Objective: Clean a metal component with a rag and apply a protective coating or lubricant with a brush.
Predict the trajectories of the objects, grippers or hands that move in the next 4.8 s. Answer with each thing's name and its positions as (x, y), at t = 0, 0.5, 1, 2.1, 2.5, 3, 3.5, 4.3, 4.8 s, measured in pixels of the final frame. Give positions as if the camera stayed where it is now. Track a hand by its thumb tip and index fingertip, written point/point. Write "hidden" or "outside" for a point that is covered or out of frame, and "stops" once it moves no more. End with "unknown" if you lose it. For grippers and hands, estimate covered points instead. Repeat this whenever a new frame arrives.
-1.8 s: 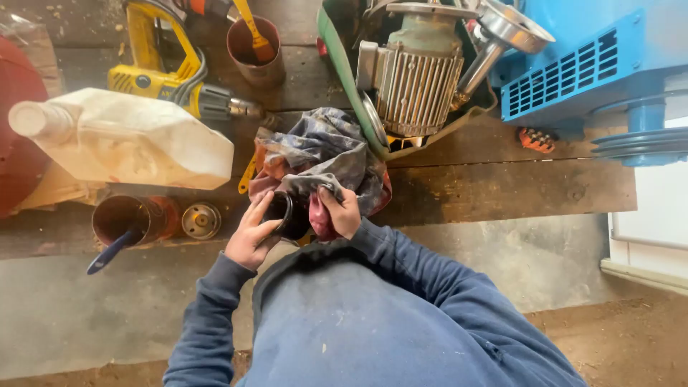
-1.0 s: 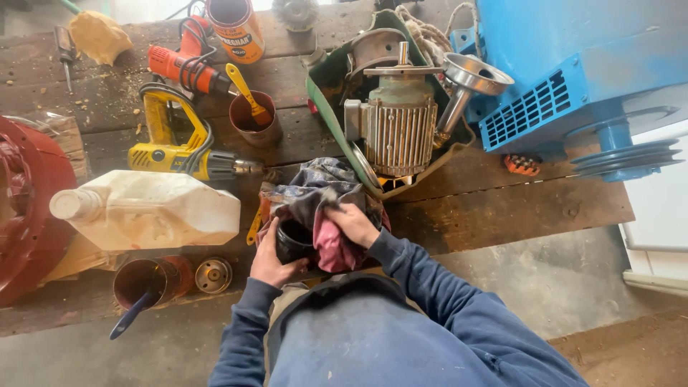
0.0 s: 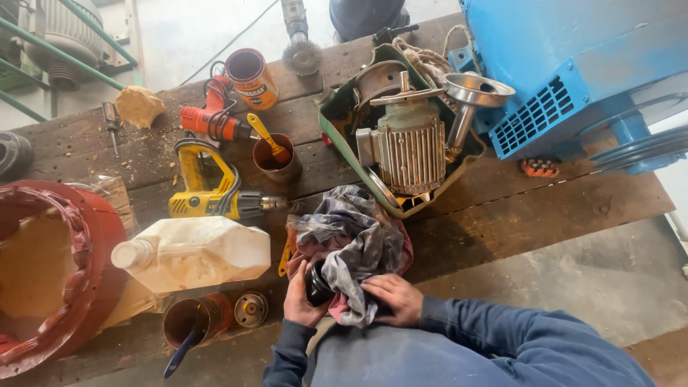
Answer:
black cylindrical metal cup: (317, 284) hidden hidden (322, 271) (330, 274) (329, 270) (329, 273) (296, 266) (316, 271)
pink and grey rag: (347, 247) (346, 245) (349, 249) (355, 245) (355, 250) (358, 248) (358, 249) (354, 253) (375, 247)
left hand: (335, 295)/(302, 261) (334, 301)/(311, 266) (340, 305)/(331, 261) (318, 265)/(322, 246) (323, 254)/(328, 249) (318, 248)/(325, 241) (314, 253)/(322, 246) (264, 257)/(270, 240) (280, 260)/(297, 245)
right hand: (377, 319)/(364, 286) (336, 305)/(323, 299) (343, 324)/(336, 315) (333, 306)/(331, 308) (335, 303)/(326, 300) (330, 308)/(327, 304) (327, 309)/(326, 304) (346, 306)/(339, 289) (403, 238)/(359, 243)

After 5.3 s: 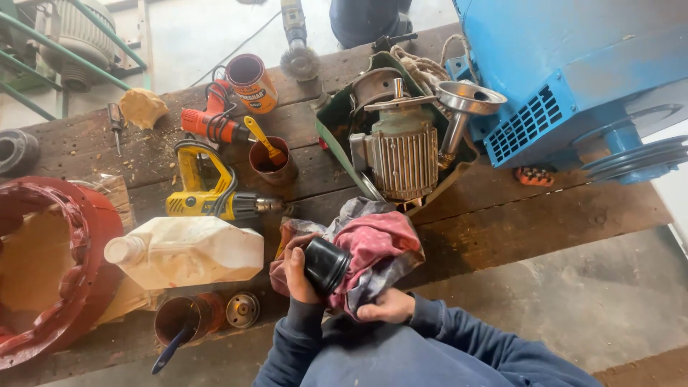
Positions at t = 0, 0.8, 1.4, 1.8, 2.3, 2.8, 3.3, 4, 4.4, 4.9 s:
black cylindrical metal cup: (326, 266) (330, 262) (334, 266) (337, 263) (337, 266) (333, 266) (344, 277) (345, 274) (353, 266) (347, 262)
pink and grey rag: (368, 252) (367, 259) (362, 273) (368, 255) (356, 288) (367, 251) (362, 296) (356, 317) (381, 260) (376, 258)
left hand: (296, 250)/(310, 237) (312, 254)/(311, 237) (329, 263)/(332, 232) (331, 241)/(337, 240) (324, 255)/(330, 247) (319, 249)/(327, 245) (331, 269)/(338, 262) (337, 274)/(336, 247) (341, 248)/(344, 241) (333, 240)/(340, 237)
right hand: (359, 307)/(347, 285) (340, 292)/(319, 267) (348, 290)/(328, 281) (338, 316)/(333, 301) (341, 289)/(323, 269) (323, 321)/(310, 289) (385, 267)/(334, 264) (379, 234)/(341, 256) (352, 312)/(341, 296) (343, 312)/(337, 304)

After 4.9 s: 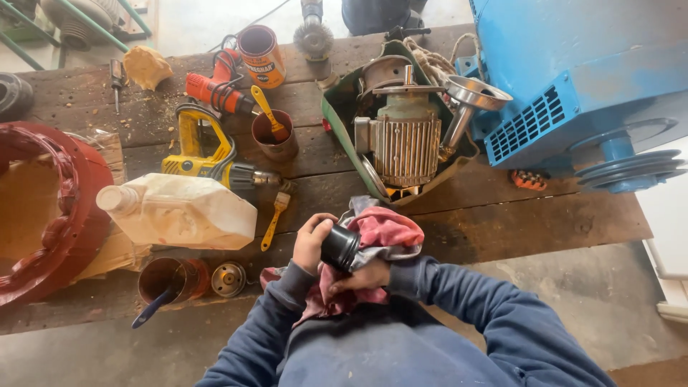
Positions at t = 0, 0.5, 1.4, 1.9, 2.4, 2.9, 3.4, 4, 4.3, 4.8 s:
black cylindrical metal cup: (340, 247) (342, 244) (335, 231) (339, 231) (335, 237) (333, 234) (293, 229) (292, 231) (312, 245) (327, 249)
pink and grey rag: (371, 245) (369, 252) (372, 242) (366, 252) (369, 244) (369, 235) (354, 259) (370, 245) (355, 221) (362, 219)
left hand: (329, 223)/(335, 221) (332, 222)/(339, 217) (336, 227)/(321, 212) (332, 229)/(328, 204) (328, 230)/(323, 208) (325, 231)/(316, 207) (261, 220)/(281, 199) (246, 221)/(283, 195) (330, 255)/(322, 212) (346, 281)/(313, 215)
right hand: (332, 294)/(327, 287) (334, 278)/(322, 258) (323, 280)/(326, 275) (331, 267)/(326, 255) (336, 276)/(327, 262) (328, 267)/(321, 252) (398, 232)/(377, 221) (401, 255)/(390, 218) (377, 295)/(348, 238) (368, 261)/(360, 232)

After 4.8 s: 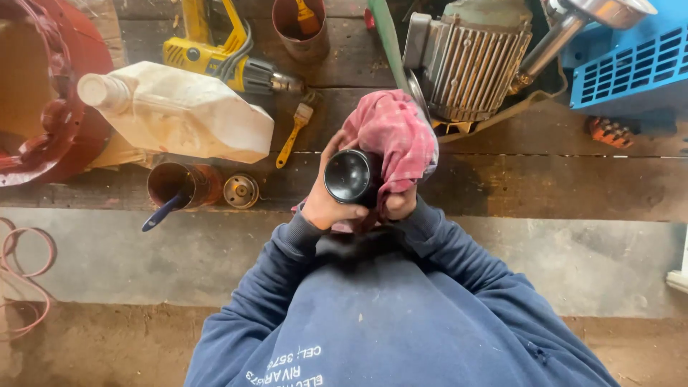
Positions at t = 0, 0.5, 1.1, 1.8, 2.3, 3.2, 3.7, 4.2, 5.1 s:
black cylindrical metal cup: (353, 177) (339, 155) hidden hidden (332, 181) (365, 128) stops
pink and grey rag: (393, 145) (377, 143) (384, 133) (370, 145) (396, 113) (359, 159) (324, 167) (321, 169) (340, 197)
round silver metal cap: (241, 190) (241, 190) (241, 190) (241, 190) (241, 190) (241, 190) (259, 220) (260, 223) (330, 223)
left hand: (367, 216)/(340, 132) (357, 158)/(338, 122) (364, 171)/(352, 130) (354, 162)/(354, 139) (343, 208)/(325, 161) (277, 206)/(254, 190) (282, 226)/(259, 205) (283, 221)/(266, 205) (317, 212)/(316, 175)
right hand: (391, 194)/(387, 159) (356, 214)/(354, 165) (365, 168)/(360, 180) (355, 208)/(344, 188) (442, 89)/(429, 94) (380, 219)/(357, 182) (288, 213)/(282, 204) (287, 219)/(281, 197) (364, 194)/(343, 190)

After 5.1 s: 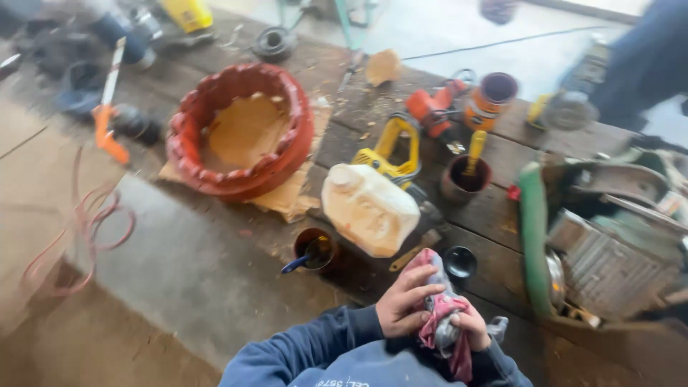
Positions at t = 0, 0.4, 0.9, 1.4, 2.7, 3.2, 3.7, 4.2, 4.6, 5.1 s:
pink and grey rag: (441, 312) (464, 327) (468, 327) (458, 312) (466, 297) (474, 296) (476, 293) (487, 285) (487, 289) (492, 284)
round silver metal cap: (446, 333) (479, 350) (479, 335) hidden hidden (494, 298) (488, 280) hidden hidden hidden
left hand: (428, 317)/(440, 285) (466, 314)/(480, 290) (434, 319)/(454, 300) (440, 269)/(450, 270) (460, 261)/(468, 264) (454, 261)/(479, 260) (442, 244)/(468, 250) (469, 258)/(481, 246) (468, 271)/(478, 262) (469, 274)/(470, 270)
right hand: (457, 318)/(434, 305) (468, 330)/(463, 305) (475, 328)/(472, 307) (462, 309)/(463, 276) (482, 297)/(491, 274) (536, 271)/(502, 281) (475, 357)/(522, 321) (495, 317)/(509, 297) (466, 328)/(472, 284) (458, 314)/(482, 281)

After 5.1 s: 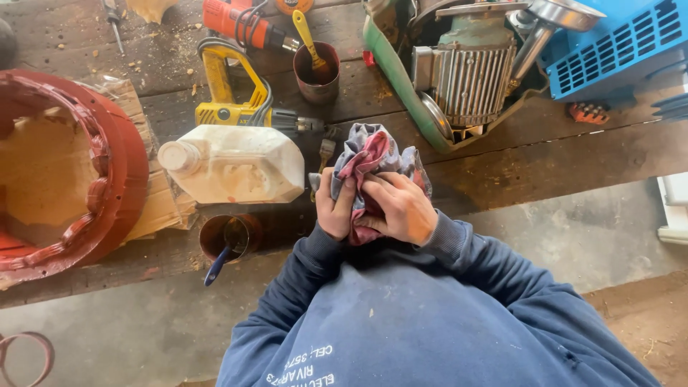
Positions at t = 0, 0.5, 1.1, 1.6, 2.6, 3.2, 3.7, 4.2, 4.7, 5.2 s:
pink and grey rag: (371, 175) (367, 186) (368, 195) (388, 183) (351, 167) (397, 185) (402, 157) (313, 193) stops
round silver metal cap: hidden hidden hidden (416, 173) (388, 154) (345, 191) (339, 243) (285, 271) (173, 278) (190, 233)
blue-handled paintbrush: (219, 262) (219, 262) (219, 262) (219, 262) (219, 262) (219, 262) (219, 262) (219, 262) (217, 224) (252, 232)
left hand: (348, 179)/(349, 173) (336, 174)/(340, 164) (333, 177)/(360, 177) (341, 194)/(329, 174) (360, 222)/(359, 183) (334, 206)/(335, 192) (322, 255)/(328, 245) (263, 276)/(284, 249) (167, 306)/(177, 247) (185, 261)/(195, 207)
right hand: (358, 223)/(358, 181) (396, 207)/(394, 190) (387, 185)/(372, 182) (430, 162)/(428, 145) (410, 142)/(407, 141) (367, 223)/(374, 169) (404, 160)/(395, 119) (296, 295)/(255, 247) (224, 228)/(222, 217) (291, 233)/(286, 225)

